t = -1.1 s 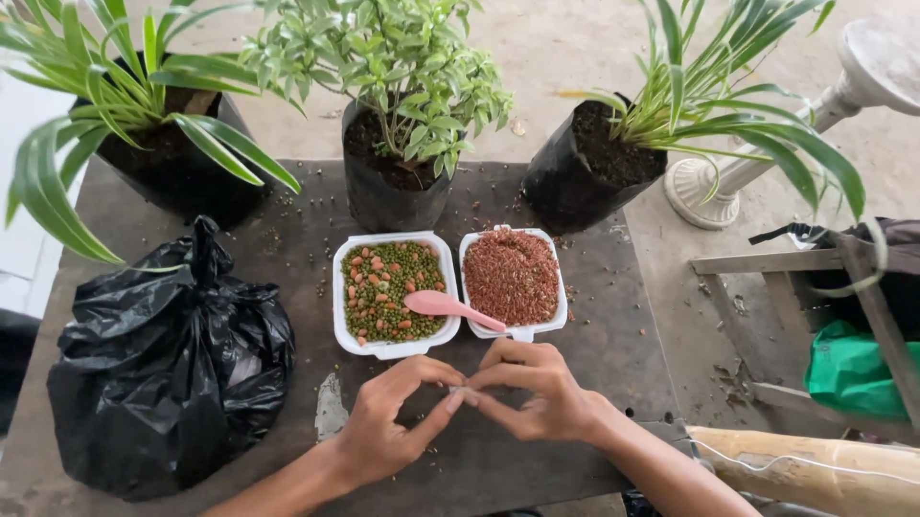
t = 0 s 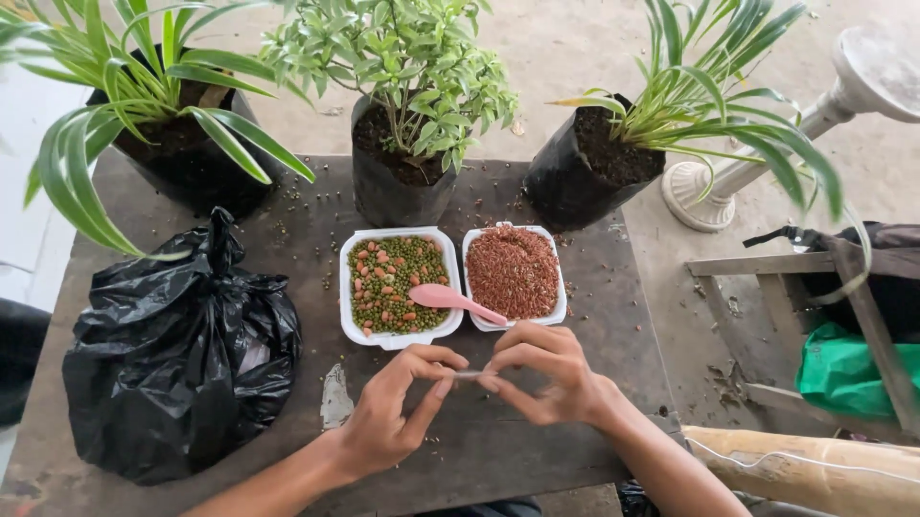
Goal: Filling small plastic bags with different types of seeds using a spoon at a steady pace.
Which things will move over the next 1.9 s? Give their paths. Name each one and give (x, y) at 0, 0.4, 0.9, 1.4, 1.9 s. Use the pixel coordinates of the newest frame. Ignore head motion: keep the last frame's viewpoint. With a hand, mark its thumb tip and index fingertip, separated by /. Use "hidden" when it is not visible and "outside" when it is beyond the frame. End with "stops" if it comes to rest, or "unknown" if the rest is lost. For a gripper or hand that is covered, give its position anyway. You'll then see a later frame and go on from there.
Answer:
left hand: (444, 384)/(447, 380) (452, 401)/(446, 361) (474, 411)/(471, 385) (466, 420)/(462, 379) (463, 400)/(453, 360)
right hand: (483, 381)/(490, 369) (481, 389)/(479, 380) (481, 381)/(482, 391) (472, 370)/(485, 391) (466, 374)/(472, 365)

